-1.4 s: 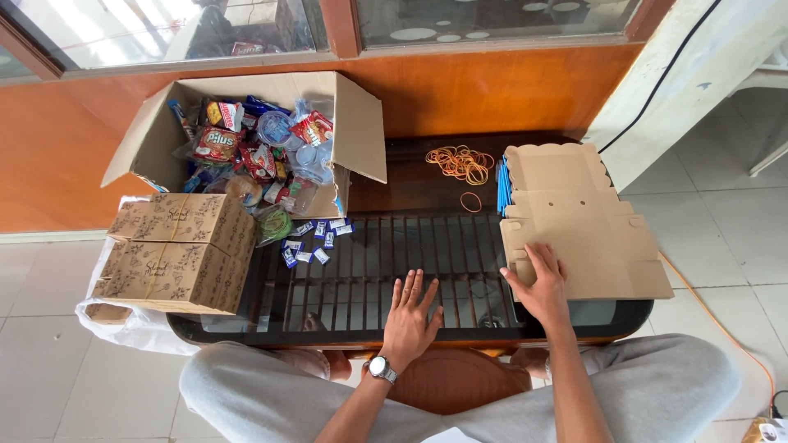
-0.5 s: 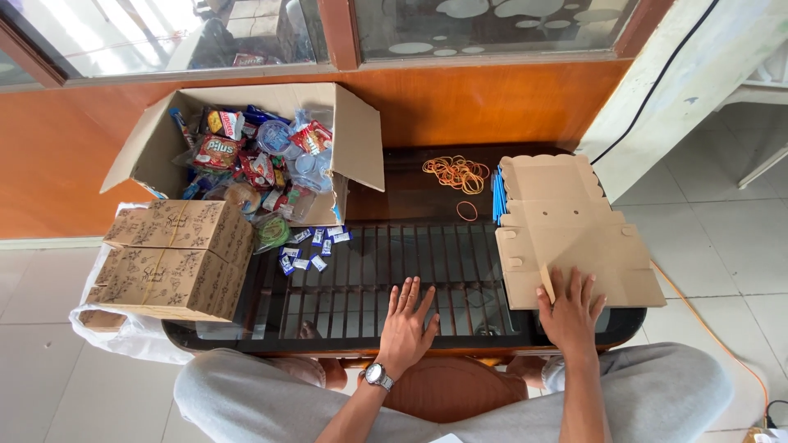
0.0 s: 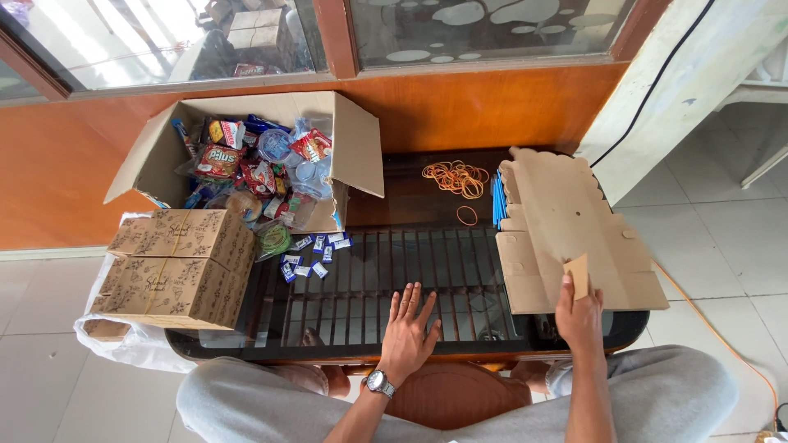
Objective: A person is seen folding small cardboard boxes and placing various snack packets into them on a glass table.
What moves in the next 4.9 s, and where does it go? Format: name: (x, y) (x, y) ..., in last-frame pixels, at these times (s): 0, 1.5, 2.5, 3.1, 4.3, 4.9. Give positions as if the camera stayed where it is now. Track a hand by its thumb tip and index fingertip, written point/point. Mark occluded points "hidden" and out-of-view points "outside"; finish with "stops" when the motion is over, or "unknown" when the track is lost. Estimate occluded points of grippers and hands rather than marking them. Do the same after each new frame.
brown cardboard snack box blank: (560, 228) (440, 264) (430, 264) (428, 265) (428, 255) (427, 255)
left hand: (438, 321)/(433, 292) (426, 327)/(426, 297) (433, 348)/(426, 301) (430, 343)/(425, 304) (376, 304)/(376, 298) (376, 304)/(364, 279)
right hand: (568, 280)/(567, 269) (380, 331)/(396, 290) (447, 346)/(444, 299) (451, 345)/(444, 305) (486, 301)/(492, 275) (474, 308)/(461, 286)

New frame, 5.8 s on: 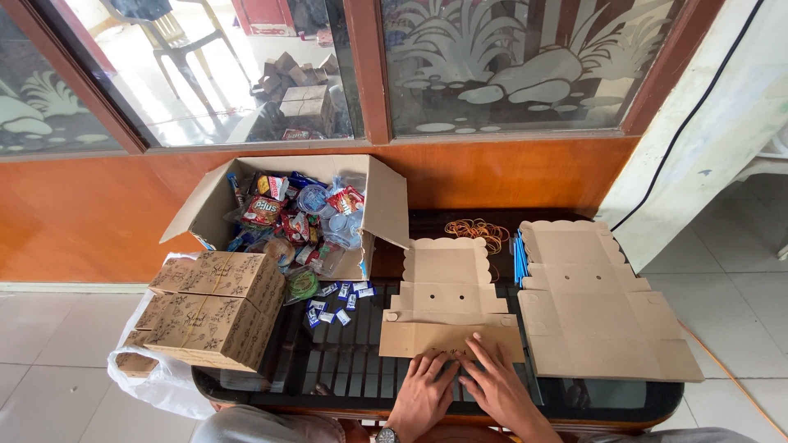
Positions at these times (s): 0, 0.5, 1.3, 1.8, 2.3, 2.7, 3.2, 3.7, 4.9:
left hand: (453, 382)/(458, 363) (454, 381)/(457, 360) (394, 369)/(397, 357) (393, 374)/(395, 362) (391, 374)/(396, 356) (393, 373)/(396, 354) (391, 375)/(395, 356) (392, 373)/(394, 357) (420, 365)/(412, 330)
right hand: (461, 380)/(455, 354) (463, 376)/(458, 358) (464, 376)/(458, 359) (401, 389)/(397, 360) (397, 390)/(398, 356) (403, 380)/(405, 356) (422, 370)/(418, 360) (462, 368)/(462, 364) (477, 368)/(483, 338)

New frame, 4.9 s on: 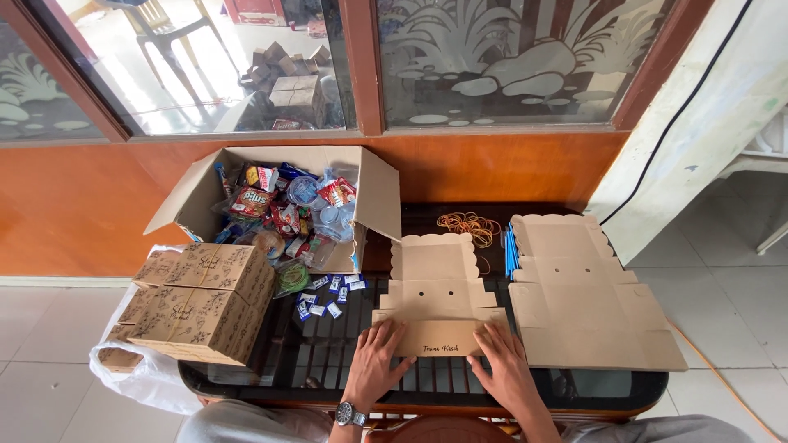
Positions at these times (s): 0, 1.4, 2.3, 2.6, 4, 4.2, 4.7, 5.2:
brown cardboard snack box blank: (437, 300) (436, 315) stops
left hand: (413, 357)/(405, 322) (423, 369)/(404, 331) (398, 338)/(396, 334) (415, 383)/(408, 338) (379, 330)/(370, 328) (379, 331)/(366, 316) (410, 354)/(417, 341) (436, 364)/(444, 346)
right hand: (469, 360)/(475, 330) (461, 382)/(470, 342) (486, 365)/(471, 336) (487, 365)/(474, 337) (494, 336)/(503, 326) (490, 336)/(510, 313) (486, 339)/(492, 322) (485, 340)/(491, 326)

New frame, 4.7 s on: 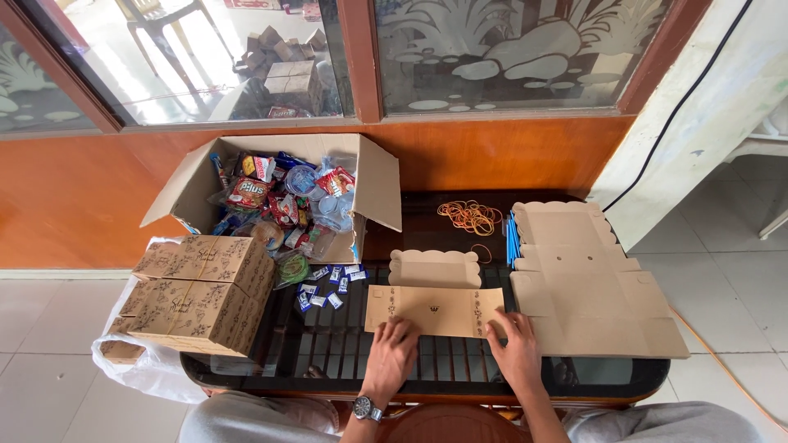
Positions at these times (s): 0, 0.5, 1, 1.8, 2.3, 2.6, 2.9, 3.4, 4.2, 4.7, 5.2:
brown cardboard snack box blank: (435, 302) (435, 302) (435, 302) (435, 302) (435, 302) (436, 302) (435, 301) (437, 301) (436, 303) (439, 338) (438, 337)
left hand: (412, 343)/(418, 330) (437, 354)/(446, 336) (437, 355)/(449, 335) (402, 346)/(405, 337) (387, 344)/(390, 335) (385, 345)/(390, 335) (385, 345)/(390, 334) (387, 343)/(389, 334) (407, 339)/(399, 330) (420, 334)/(412, 331) (416, 304)/(409, 310)
right hand: (488, 328)/(494, 311) (487, 330)/(493, 316) (456, 348)/(452, 336) (458, 349)/(454, 341) (434, 356)/(436, 336) (399, 354)/(395, 332) (394, 359)/(398, 333) (417, 350)/(429, 334) (472, 346)/(480, 336) (458, 338)/(471, 341) (449, 314)/(454, 306)

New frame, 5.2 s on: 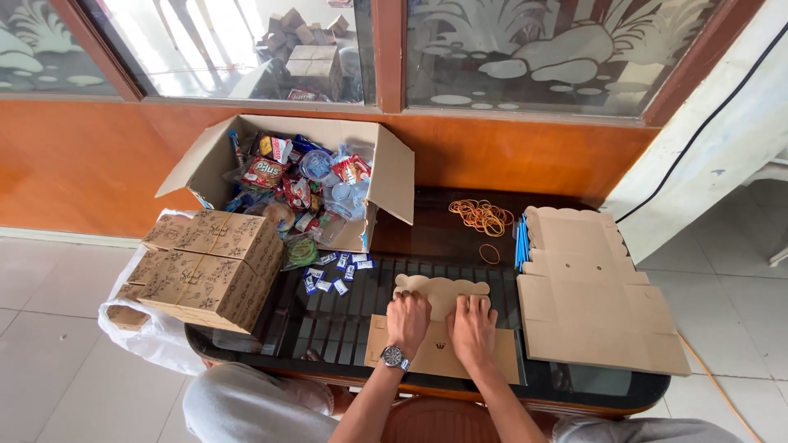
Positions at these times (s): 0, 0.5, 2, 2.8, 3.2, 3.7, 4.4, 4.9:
left hand: (423, 298)/(415, 304) (430, 299)/(429, 277) (431, 308)/(436, 290) (427, 306)/(426, 292) (422, 305)/(420, 293) (478, 306)/(474, 289) (470, 314)/(464, 292) (432, 314)/(430, 289)
right hand: (455, 311)/(461, 304) (446, 309)/(452, 278) (442, 302)/(443, 296) (460, 297)/(463, 299) (471, 300)/(476, 301) (470, 305)/(479, 295) (480, 307)/(480, 298) (478, 301)/(479, 299)

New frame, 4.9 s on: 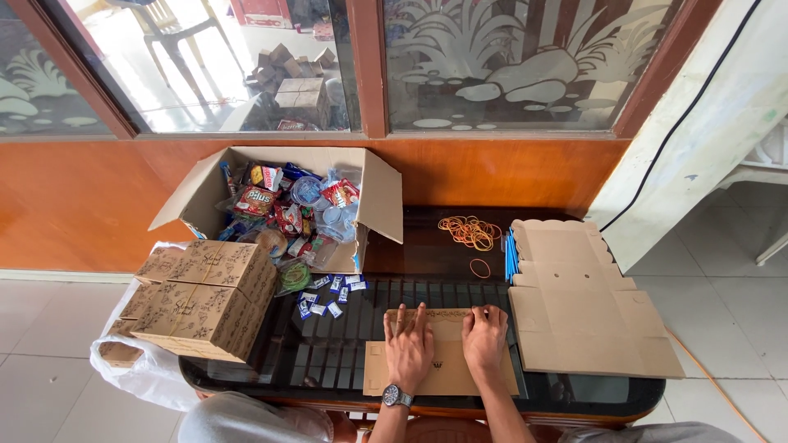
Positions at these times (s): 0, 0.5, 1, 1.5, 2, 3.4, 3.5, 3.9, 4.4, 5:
brown cardboard snack box blank: (440, 353) (439, 353) (438, 353) (438, 356) (440, 357) (438, 325) (437, 325) (439, 321) (444, 320) (446, 321)
left hand: (427, 329)/(424, 305) (408, 332)/(398, 303) (407, 332)/(402, 310) (410, 334)/(402, 310) (449, 367)/(442, 342) (456, 378)/(448, 364) (456, 376)/(448, 364) (446, 368)/(446, 365) (439, 308)/(434, 291) (426, 319)/(422, 285)
right hand: (471, 313)/(472, 311) (471, 314)/(472, 310) (448, 319)/(446, 318) (433, 319)/(448, 310) (445, 317)/(451, 313) (452, 301)/(447, 295) (453, 309)/(443, 302) (445, 328)/(442, 318) (445, 328)/(444, 322) (405, 306)/(416, 286)

